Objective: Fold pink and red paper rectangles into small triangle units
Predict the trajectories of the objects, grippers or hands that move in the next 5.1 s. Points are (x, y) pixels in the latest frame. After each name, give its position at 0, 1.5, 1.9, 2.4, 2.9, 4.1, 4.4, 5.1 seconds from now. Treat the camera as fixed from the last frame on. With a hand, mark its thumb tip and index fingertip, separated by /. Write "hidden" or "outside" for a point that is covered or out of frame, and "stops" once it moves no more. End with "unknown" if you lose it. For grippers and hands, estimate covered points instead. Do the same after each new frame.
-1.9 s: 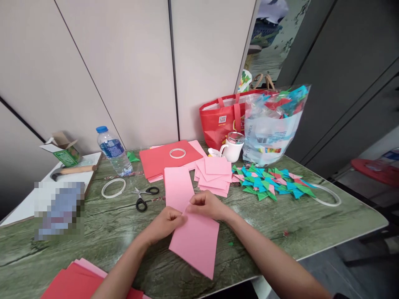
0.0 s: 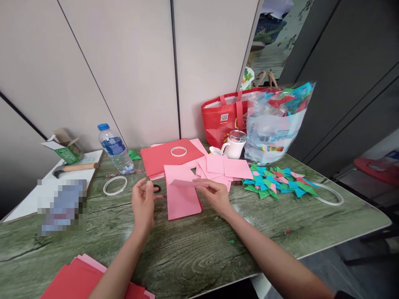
pink paper sheet: (183, 183) (185, 203) (185, 203) (186, 205) (185, 204) (185, 205) (186, 205) (188, 210)
left hand: (152, 183)/(151, 177) (177, 194)/(174, 186) (176, 194)/(174, 187) (176, 193)/(174, 188) (176, 193)/(174, 188) (175, 193)/(173, 189) (175, 193)/(173, 189) (178, 195)/(179, 190)
right hand: (197, 188)/(194, 187) (193, 193)/(191, 186) (193, 193)/(190, 187) (193, 193)/(190, 186) (193, 193)/(190, 187) (193, 193)/(191, 184) (193, 193)/(191, 187) (192, 194)/(191, 199)

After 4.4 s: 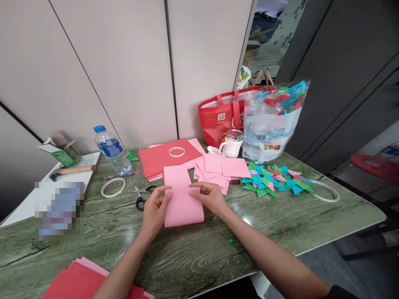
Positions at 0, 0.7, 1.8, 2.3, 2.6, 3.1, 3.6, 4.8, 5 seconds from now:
pink paper sheet: (184, 205) (186, 211) (186, 196) (187, 195) stops
left hand: (173, 194)/(171, 190) (176, 196)/(177, 191) (185, 202)/(186, 203) (183, 200)/(183, 195) (180, 199)/(181, 197) (176, 196)/(178, 195) (173, 194)/(175, 193) (189, 205)/(193, 213) (191, 207)/(195, 213)
right hand: (191, 193)/(189, 188) (190, 194)/(190, 199) (199, 183)/(197, 188) (199, 182)/(198, 188) (199, 182)/(198, 187) (200, 182)/(199, 188) stops

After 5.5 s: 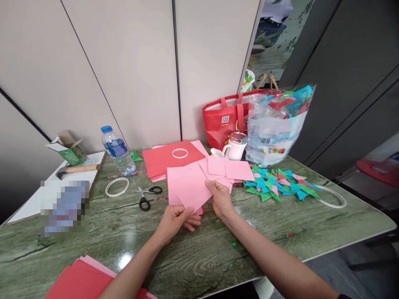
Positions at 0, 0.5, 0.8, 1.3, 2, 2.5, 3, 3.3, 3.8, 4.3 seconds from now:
pink paper sheet: (191, 190) (185, 188) (183, 203) (191, 233) (191, 229) (194, 224) (198, 202) (216, 179) (220, 166) (220, 170)
pink paper sheet: (176, 174) (176, 174) (176, 174) (176, 174) (176, 174) (176, 174) (176, 174) (176, 174) (176, 174) (183, 190)
left hand: (195, 209)/(197, 219) (173, 193)/(175, 201) (172, 195)/(171, 206) (186, 215)/(173, 220) (185, 209)/(171, 220) (184, 208)/(179, 220) (178, 202)/(179, 210) (187, 212)/(186, 203) (189, 222)/(187, 202) (186, 210)/(187, 205)
right hand: (207, 181)/(205, 186) (198, 189)/(198, 191) (194, 195)/(194, 185) (191, 212)/(190, 213) (202, 193)/(201, 196) (190, 204)/(200, 208) (203, 184)/(213, 192) (229, 172)/(229, 178) (223, 172)/(226, 170) (207, 180)/(204, 179)

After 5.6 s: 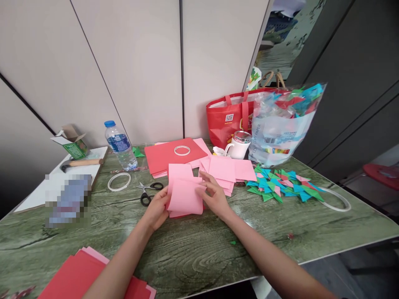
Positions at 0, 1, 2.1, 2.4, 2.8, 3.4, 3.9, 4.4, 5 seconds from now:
pink paper sheet: (185, 195) (188, 203) (190, 192) (191, 191) (194, 191) (195, 197) (192, 199) (195, 205) (192, 203)
left hand: (180, 194)/(181, 185) (178, 191)/(178, 186) (98, 177)/(67, 170) (93, 184)/(54, 184) unknown
right hand: (197, 190)/(196, 189) (195, 193)/(193, 186) (201, 185)/(201, 180) (201, 184)/(200, 180) (201, 185)/(200, 179) (196, 190)/(196, 184) (195, 193)/(194, 187) stops

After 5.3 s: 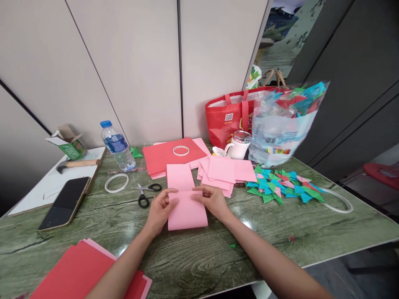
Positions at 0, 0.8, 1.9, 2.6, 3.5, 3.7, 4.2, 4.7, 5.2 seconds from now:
pink paper sheet: (187, 209) (188, 209) (188, 212) (187, 199) (189, 196) stops
left hand: (180, 200)/(177, 193) (176, 197)/(176, 192) (178, 199)/(180, 196) (188, 205)/(186, 199) (187, 205)/(186, 200) (183, 202)/(185, 199) (181, 201)/(182, 200) (179, 200)/(179, 203) (174, 197)/(177, 200)
right hand: (193, 197)/(193, 192) (193, 195)/(193, 191) (192, 197)/(189, 195) (199, 186)/(196, 188) (201, 184)/(199, 188) stops

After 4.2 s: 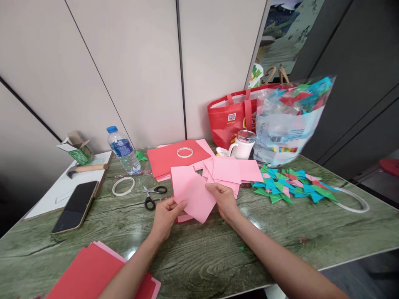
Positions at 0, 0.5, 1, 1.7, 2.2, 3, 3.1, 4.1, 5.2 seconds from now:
pink paper sheet: (196, 198) (196, 197) (196, 197) (194, 197) (194, 197) (195, 193) (196, 193) (198, 239) (200, 225)
left hand: (187, 203)/(188, 202) (185, 202)/(185, 205) (180, 198)/(183, 202) (197, 209)/(197, 221) (200, 213)/(203, 226) (200, 215)/(203, 224) (195, 208)/(197, 219) (193, 218)/(177, 224) (185, 208)/(176, 218)
right hand: (207, 185)/(206, 190) (207, 185)/(205, 188) (207, 185)/(206, 188) (207, 184)/(206, 189) (207, 184)/(205, 189) (209, 183)/(206, 186) (209, 183)/(207, 186) (196, 216)/(195, 218) (197, 203)/(205, 207)

